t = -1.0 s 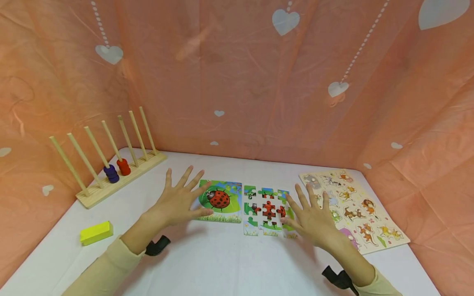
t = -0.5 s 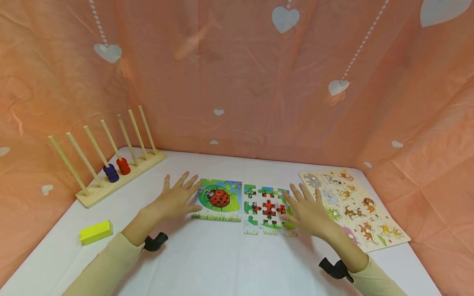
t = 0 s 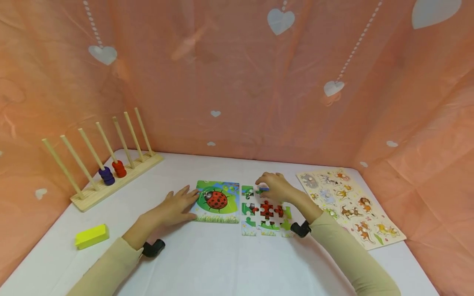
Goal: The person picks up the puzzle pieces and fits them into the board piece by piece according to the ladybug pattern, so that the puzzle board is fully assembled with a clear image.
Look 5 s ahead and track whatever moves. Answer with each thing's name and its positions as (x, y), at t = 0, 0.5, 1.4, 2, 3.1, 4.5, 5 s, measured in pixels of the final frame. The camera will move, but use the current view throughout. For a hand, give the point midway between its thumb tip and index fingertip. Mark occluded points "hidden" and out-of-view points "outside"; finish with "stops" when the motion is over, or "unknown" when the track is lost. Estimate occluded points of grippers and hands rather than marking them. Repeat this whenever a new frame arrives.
green and blue corner puzzle piece: (248, 192) (248, 192) (246, 188) (219, 186) (207, 187) stops
right hand: (255, 192) (243, 189) (243, 189) (219, 184) (209, 202) (201, 200) (248, 187)

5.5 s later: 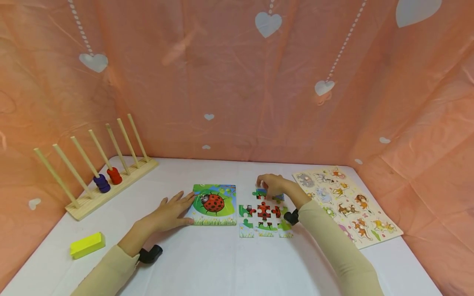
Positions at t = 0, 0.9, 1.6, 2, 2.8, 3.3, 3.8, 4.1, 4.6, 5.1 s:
blue, green and red edge puzzle piece: (261, 193) (247, 187) (217, 188) stops
right hand: (259, 193) (244, 186) (213, 187) (212, 189) (209, 190) (210, 187) (211, 198) (206, 203) (204, 206) unknown

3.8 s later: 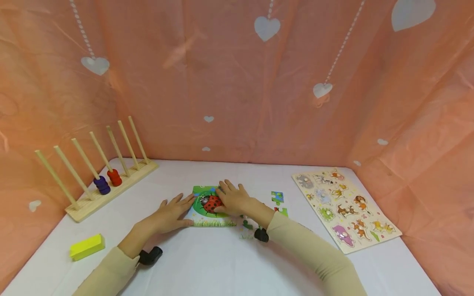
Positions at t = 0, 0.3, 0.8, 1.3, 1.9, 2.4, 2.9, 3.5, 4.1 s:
right hand: (211, 199) (206, 205) (203, 207) unknown

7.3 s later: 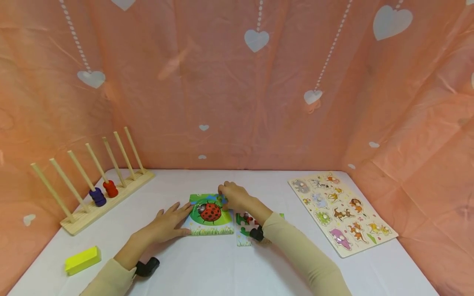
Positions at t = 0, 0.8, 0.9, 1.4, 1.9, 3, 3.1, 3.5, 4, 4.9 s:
right hand: (217, 204) (217, 204) (217, 204) (216, 206) (216, 219) unknown

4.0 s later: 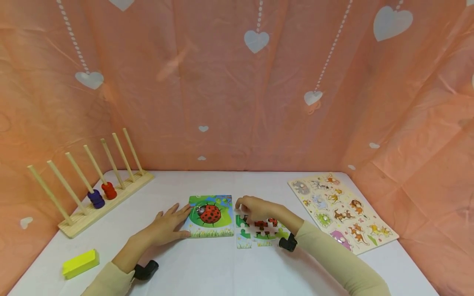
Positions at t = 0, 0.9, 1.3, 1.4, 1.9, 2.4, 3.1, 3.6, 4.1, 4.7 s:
green ladybug-face puzzle piece: (241, 220) (243, 219) (243, 218) (243, 217) (231, 208) (205, 211) (198, 215) stops
right hand: (238, 216) (240, 219) (240, 220) (240, 220) (225, 212) (205, 210) (199, 218) (196, 219) (195, 217) (187, 238)

